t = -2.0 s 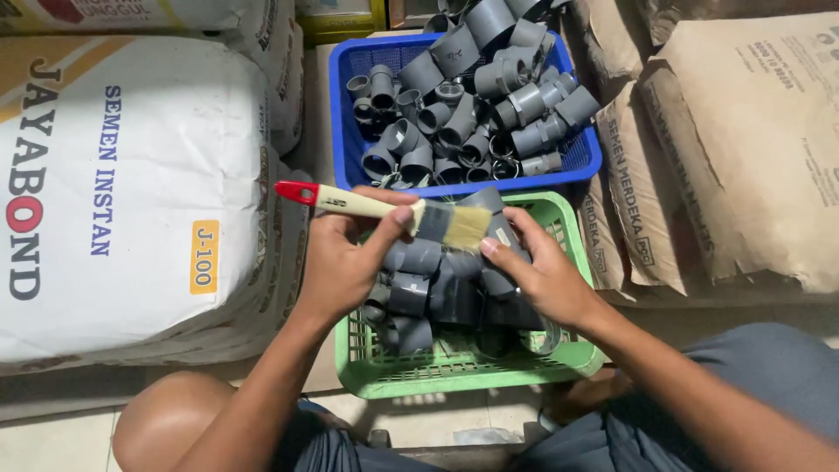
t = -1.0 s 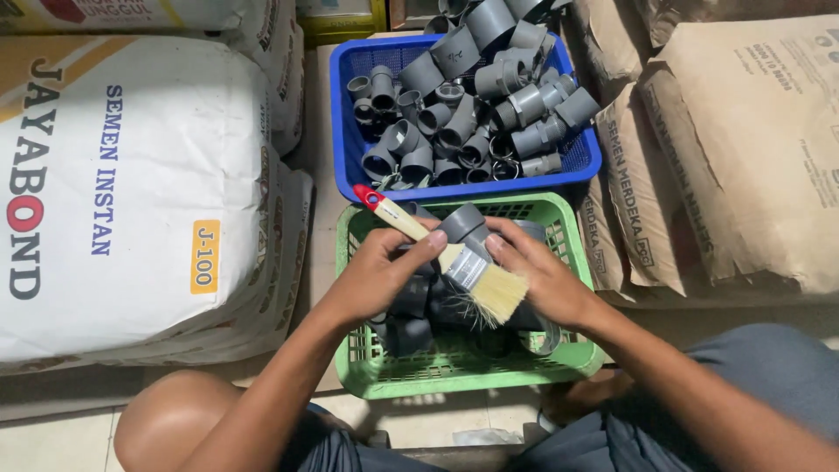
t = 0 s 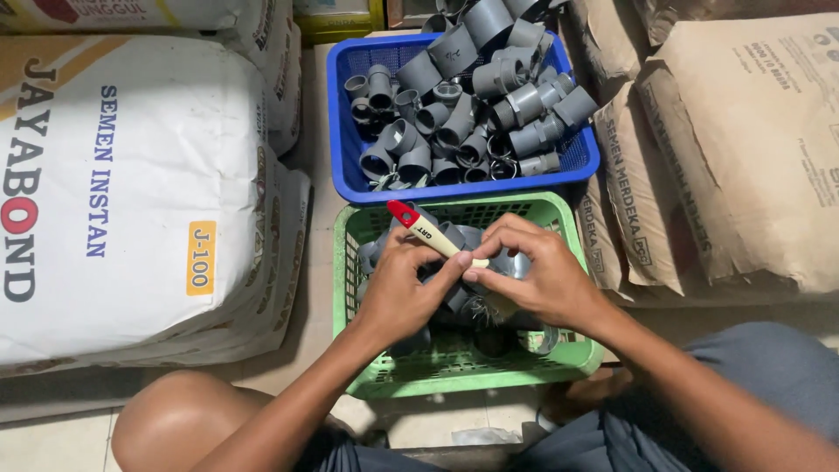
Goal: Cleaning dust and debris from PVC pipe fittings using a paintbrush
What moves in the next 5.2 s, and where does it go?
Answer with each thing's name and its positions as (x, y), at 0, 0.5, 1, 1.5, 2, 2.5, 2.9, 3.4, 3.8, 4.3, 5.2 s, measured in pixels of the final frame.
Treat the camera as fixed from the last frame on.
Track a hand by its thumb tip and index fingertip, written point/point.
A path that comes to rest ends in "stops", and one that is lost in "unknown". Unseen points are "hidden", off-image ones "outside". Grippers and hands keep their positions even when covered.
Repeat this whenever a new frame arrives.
paintbrush with red-tipped cream handle: (455, 254) (536, 193) (534, 234) (532, 244) (513, 232) (513, 228) (504, 230) (504, 207) (511, 227) (510, 200) (550, 181)
grey PVC tee fitting: (446, 260) (440, 234) (420, 226) (416, 219) (434, 216) (436, 212) (426, 203) (410, 186) (439, 216) (397, 180) (425, 204)
left hand: (467, 261)/(458, 275) (415, 216)/(428, 202) (394, 210)/(396, 184) (391, 201)/(388, 173) (400, 204)/(393, 165) (411, 201)/(408, 175) (403, 193)/(395, 168) (384, 186)/(380, 165) (411, 207)/(406, 183) (368, 173)/(382, 176) (426, 222)/(391, 170)
right hand: (470, 278)/(474, 261) (531, 208)/(529, 190) (507, 236)/(528, 220) (521, 240)/(512, 232) (517, 228)/(512, 221) (536, 222)/(510, 212) (520, 246)/(498, 218) (527, 226)/(496, 200) (529, 233)/(499, 224) (539, 219)/(512, 200) (605, 192)/(581, 171)

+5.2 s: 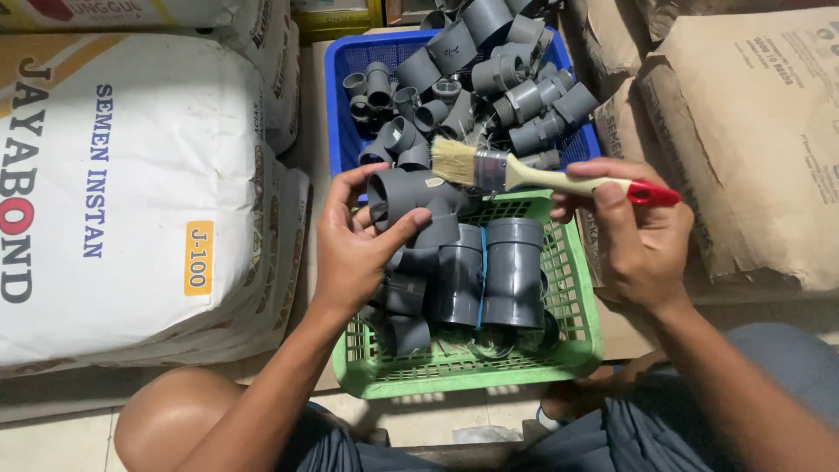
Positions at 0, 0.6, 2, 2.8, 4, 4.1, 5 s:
paintbrush with red-tipped cream handle: (544, 180) (556, 198) (565, 198) (561, 191) (559, 178) (562, 192) (569, 196)
grey PVC tee fitting: (419, 203) (413, 191) (432, 208) (428, 212) (434, 238) (433, 237) (435, 207)
left hand: (420, 222)/(384, 170) (387, 197)/(378, 183) (448, 241)/(412, 186) (448, 245)/(421, 188) (454, 258)/(444, 202) (456, 258)/(442, 201) (426, 220)/(397, 175)
right hand: (599, 190)/(575, 170) (618, 194)/(592, 188) (627, 171)/(595, 179) (624, 164)/(592, 169) (621, 162)/(593, 161) (622, 164)/(595, 174) (620, 165)/(593, 175)

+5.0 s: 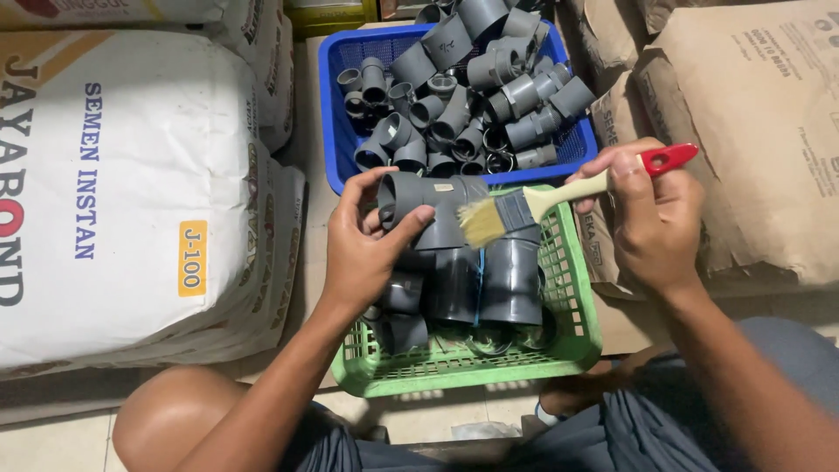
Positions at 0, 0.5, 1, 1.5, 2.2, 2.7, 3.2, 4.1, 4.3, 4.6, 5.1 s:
paintbrush with red-tipped cream handle: (570, 193) (559, 182) (563, 175) (567, 179) (576, 182) (566, 181) (566, 177) (568, 163) (529, 196) (489, 241) (427, 206)
grey PVC tee fitting: (434, 205) (428, 213) (441, 234) (444, 240) (430, 226) (426, 215) (423, 210) (440, 231) (455, 251) (461, 297) (444, 260)
left hand: (425, 218)/(396, 172) (444, 237)/(415, 181) (432, 266)/(464, 207) (429, 264)/(470, 222) (453, 249)/(440, 188) (455, 245)/(426, 179) (447, 234)/(415, 172) (421, 211)/(411, 193) (455, 251)/(436, 204) (474, 339)/(485, 256) (466, 290)/(452, 223)
right hand: (622, 161)/(594, 171) (617, 161)/(591, 163) (623, 152)/(595, 154) (622, 153)/(598, 159) (639, 153)/(612, 158) (630, 158)/(609, 154) (627, 154)/(603, 158) (614, 157)/(599, 149) (551, 189)/(546, 177) (503, 237)/(488, 228) (471, 271)/(455, 219)

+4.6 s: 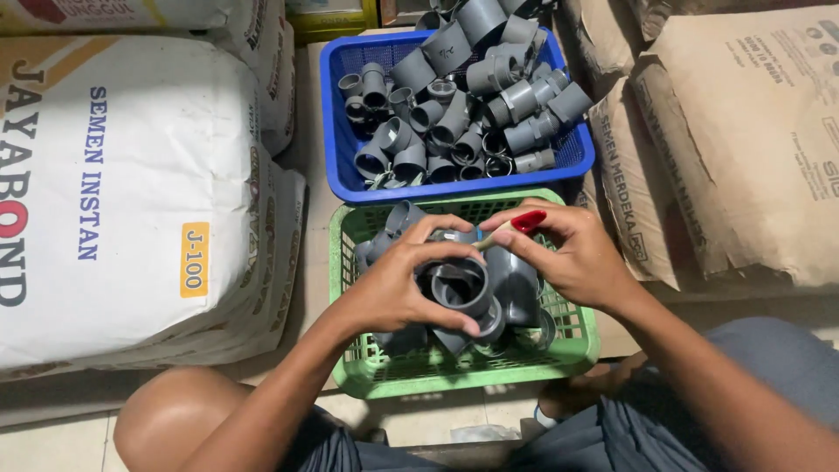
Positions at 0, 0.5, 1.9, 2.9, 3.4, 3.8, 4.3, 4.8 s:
paintbrush with red-tipped cream handle: (488, 241) (426, 207) (385, 198) (342, 192) (378, 210) (387, 217) (386, 215) (376, 204)
grey PVC tee fitting: (460, 296) (443, 260) (493, 229) (496, 220) (491, 220) (497, 217) (494, 223) (484, 240)
left hand: (473, 337)/(483, 256) (465, 289)/(451, 223) (408, 195)/(397, 188) (358, 186)/(361, 175) (391, 207)/(394, 198) (404, 216)/(405, 207) (402, 211)/(407, 201) (386, 201)/(393, 194)
right hand: (501, 237)/(486, 228) (470, 271)/(454, 220) (540, 208)/(473, 226) (526, 210)/(486, 210) (533, 206)/(478, 206) (538, 205)/(487, 206) (529, 206)/(480, 210) (484, 232)/(483, 204)

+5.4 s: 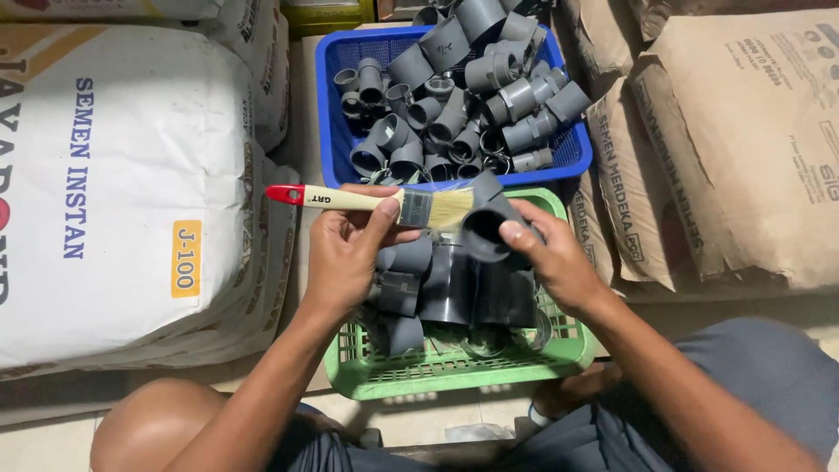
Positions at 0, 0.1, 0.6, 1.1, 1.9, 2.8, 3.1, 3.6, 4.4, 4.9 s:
paintbrush with red-tipped cream handle: (374, 203) (373, 202) (367, 200) (367, 200) (394, 217) (395, 221) (381, 215) (373, 210) (398, 221) (393, 218)
grey PVC tee fitting: (497, 224) (504, 213) (498, 216) (491, 225) (503, 210) (508, 205) (494, 210) (506, 210) (496, 222) (502, 213)
left hand: (393, 200)/(397, 193) (390, 198)/(394, 190) (382, 195)/(387, 186) (378, 196)/(385, 187) (407, 212)/(411, 204) (418, 218)/(410, 207) (402, 209)/(398, 202) (392, 202)/(390, 196) (419, 221)/(415, 210) (419, 217)/(411, 203)
right hand: (495, 229)/(481, 206) (519, 208)/(495, 191) (515, 206)/(492, 208) (507, 216)/(480, 209) (523, 210)/(493, 195) (555, 181)/(490, 189) (527, 202)/(475, 204) (484, 227)/(491, 196) (506, 218)/(497, 197) (509, 214)/(498, 199)

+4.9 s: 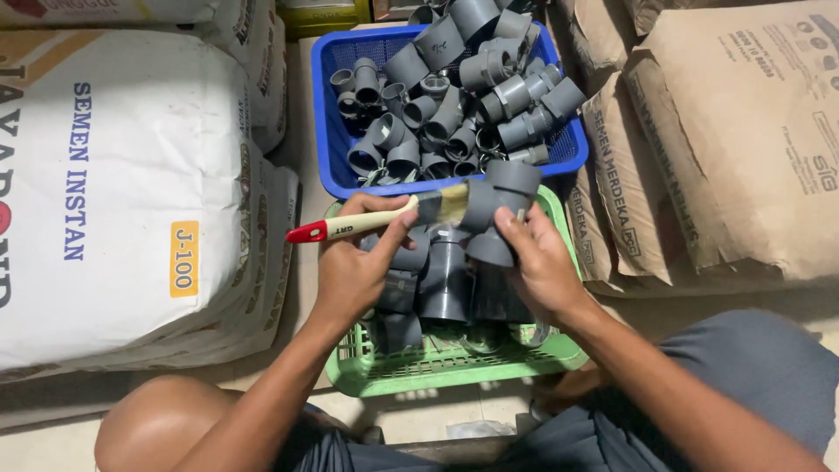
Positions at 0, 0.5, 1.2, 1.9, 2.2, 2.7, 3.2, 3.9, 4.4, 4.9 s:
paintbrush with red-tipped cream handle: (391, 218) (385, 213) (397, 226) (378, 209) (398, 222) (380, 211) (391, 226) (391, 235) (364, 213) (373, 215)
grey PVC tee fitting: (499, 211) (492, 216) (487, 226) (491, 220) (485, 226) (487, 222) (497, 223) (507, 216) stops
left hand: (416, 216)/(409, 202) (412, 213)/(404, 198) (430, 237)/(424, 215) (406, 211)/(403, 194) (424, 225)/(421, 208) (405, 210)/(405, 195) (424, 233)/(422, 216) (418, 231)/(429, 226) (391, 204)/(399, 198) (402, 206)/(404, 200)
right hand: (506, 212)/(496, 197) (495, 220)/(488, 200) (486, 238)/(485, 212) (488, 234)/(487, 200) (484, 239)/(482, 207) (483, 239)/(484, 202) (477, 241)/(486, 202) (481, 237)/(505, 188) (483, 230)/(498, 195) (512, 212)/(498, 197)

